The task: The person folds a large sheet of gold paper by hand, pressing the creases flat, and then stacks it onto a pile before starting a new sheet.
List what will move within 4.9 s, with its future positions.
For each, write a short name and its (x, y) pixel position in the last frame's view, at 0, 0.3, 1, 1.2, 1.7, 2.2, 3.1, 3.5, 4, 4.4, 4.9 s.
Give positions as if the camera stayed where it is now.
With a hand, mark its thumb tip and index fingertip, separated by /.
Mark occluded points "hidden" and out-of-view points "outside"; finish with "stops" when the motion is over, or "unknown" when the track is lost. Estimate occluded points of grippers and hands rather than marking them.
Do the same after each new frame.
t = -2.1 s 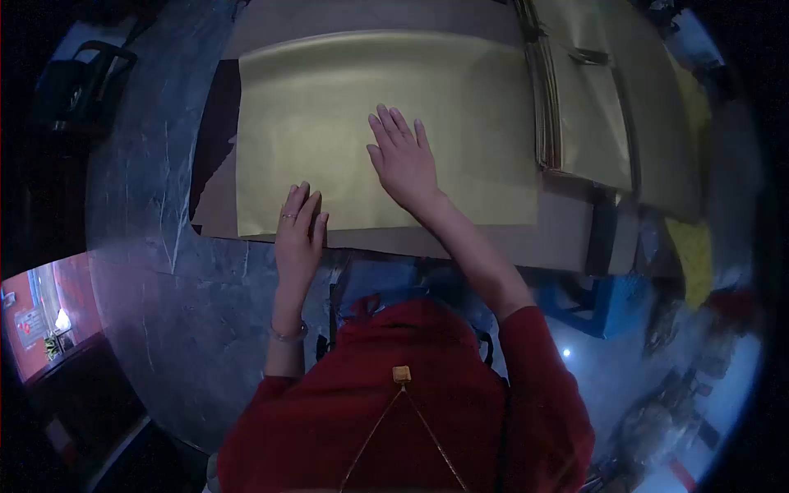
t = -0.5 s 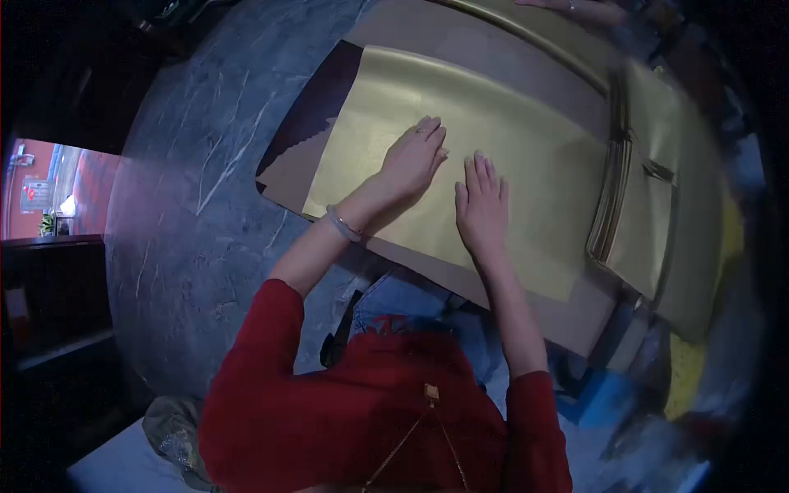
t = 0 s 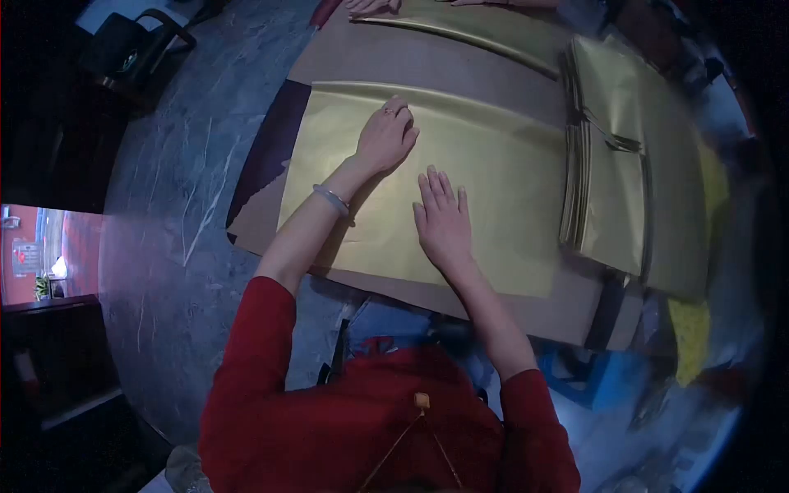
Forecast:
large gold paper sheet: (425, 187) (428, 186) (429, 186) (425, 184) (426, 185) (430, 186) (441, 195) (441, 195) (445, 194) (444, 191) (434, 188)
left hand: (416, 128)/(408, 120) (418, 127)/(415, 103) (428, 119)/(417, 95) stops
right hand: (418, 207)/(425, 177) (417, 207)/(427, 177) (429, 173)/(435, 151) (433, 124)/(436, 105) (429, 115)/(436, 93) (459, 116)/(474, 99) (506, 127)/(521, 116) (505, 125)/(520, 114) (506, 126)/(520, 114) (507, 126)/(521, 113) (536, 134)/(553, 125)

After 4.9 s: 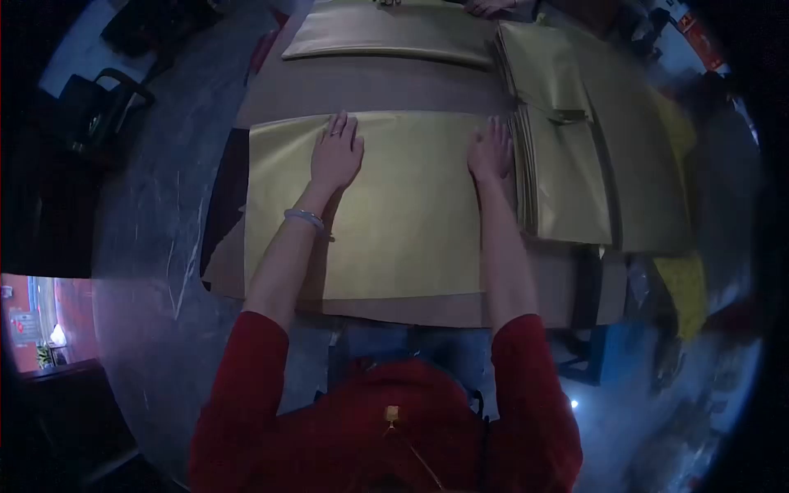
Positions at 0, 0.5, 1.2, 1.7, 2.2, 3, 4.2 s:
large gold paper sheet: (385, 205) (372, 205) (372, 203) (376, 200) (375, 199) (365, 200) (374, 203)
left hand: (359, 138)/(351, 118) (357, 138)/(350, 118) (407, 134)/(397, 111) (325, 134)/(312, 115) (281, 137)/(266, 122) (272, 137)/(255, 124) (268, 136)/(255, 125)
right hand: (476, 129)/(493, 116) (451, 127)/(459, 107) stops

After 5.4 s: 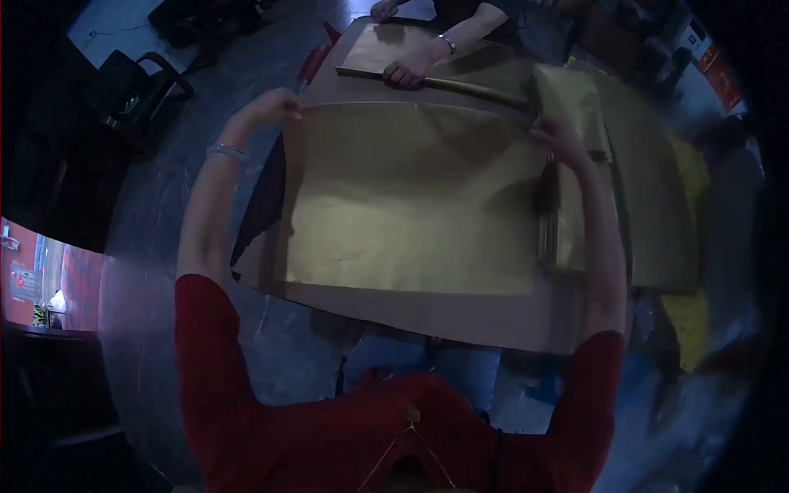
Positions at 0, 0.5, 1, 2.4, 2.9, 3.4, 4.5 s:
large gold paper sheet: (413, 197) (406, 206) (400, 246) (416, 310) (412, 307) (418, 280) (421, 244)
left hand: (299, 120)/(297, 113) (187, 195)/(195, 183) (300, 293)/(303, 269) (342, 358)/(353, 348) (322, 315)/(344, 291) (324, 289)/(322, 285) (323, 284)/(320, 293)
right hand: (529, 133)/(535, 132) (590, 266)/(581, 260) (487, 362)/(473, 355) (502, 355)/(483, 336) (497, 337)/(482, 329) (509, 306)/(508, 288) (509, 266)/(512, 278)

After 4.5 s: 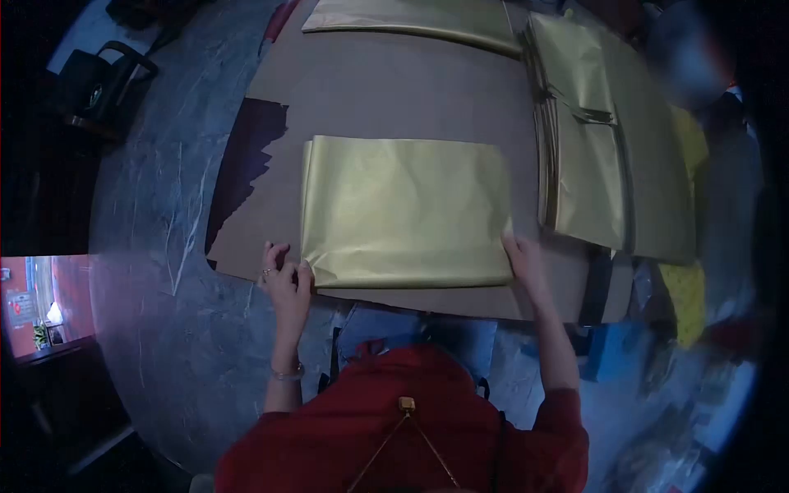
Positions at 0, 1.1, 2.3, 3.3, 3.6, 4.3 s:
left hand: (304, 266)/(303, 274) (303, 270)/(302, 279) (309, 165)/(294, 151) (300, 165)/(296, 172) (303, 165)/(295, 171) (295, 165)/(288, 168)

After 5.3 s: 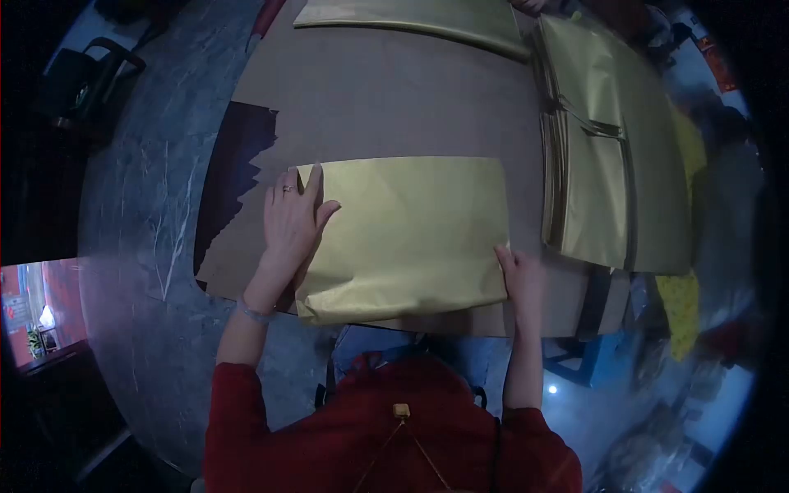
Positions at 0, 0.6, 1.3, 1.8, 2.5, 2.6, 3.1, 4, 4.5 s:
large gold paper sheet: (404, 237) (404, 237) (401, 238) (400, 238) (401, 241) (401, 241) (403, 241) (395, 241) (388, 239)
left hand: (334, 202)/(309, 171) (336, 203)/(313, 168) (337, 202)/(315, 168) (373, 228)/(330, 170) (371, 227)/(330, 170) (371, 229)/(329, 169) (372, 228)/(329, 168) (364, 218)/(316, 175) (336, 207)/(298, 177)
right hand: (499, 246)/(508, 266) (498, 248)/(505, 267) (496, 246)/(506, 263) (497, 254)/(516, 265) (387, 197)/(394, 166) (423, 195)/(434, 166) (467, 192)/(488, 170) (382, 190)/(369, 169) (319, 190)/(304, 171)

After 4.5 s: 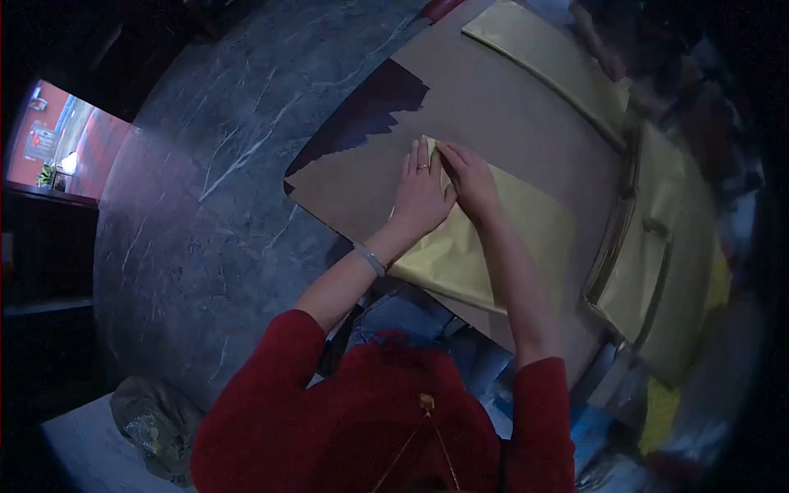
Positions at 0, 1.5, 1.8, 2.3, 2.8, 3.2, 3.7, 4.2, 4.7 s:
large gold paper sheet: (481, 229) (464, 236) stops
left hand: (451, 184)/(434, 145) (385, 270)/(369, 262) (384, 267)/(371, 265) (380, 266)/(373, 267) (380, 263)/(372, 261) (385, 258)/(387, 272) stops
right hand: (446, 164)/(442, 143) (441, 154)/(431, 139) stops

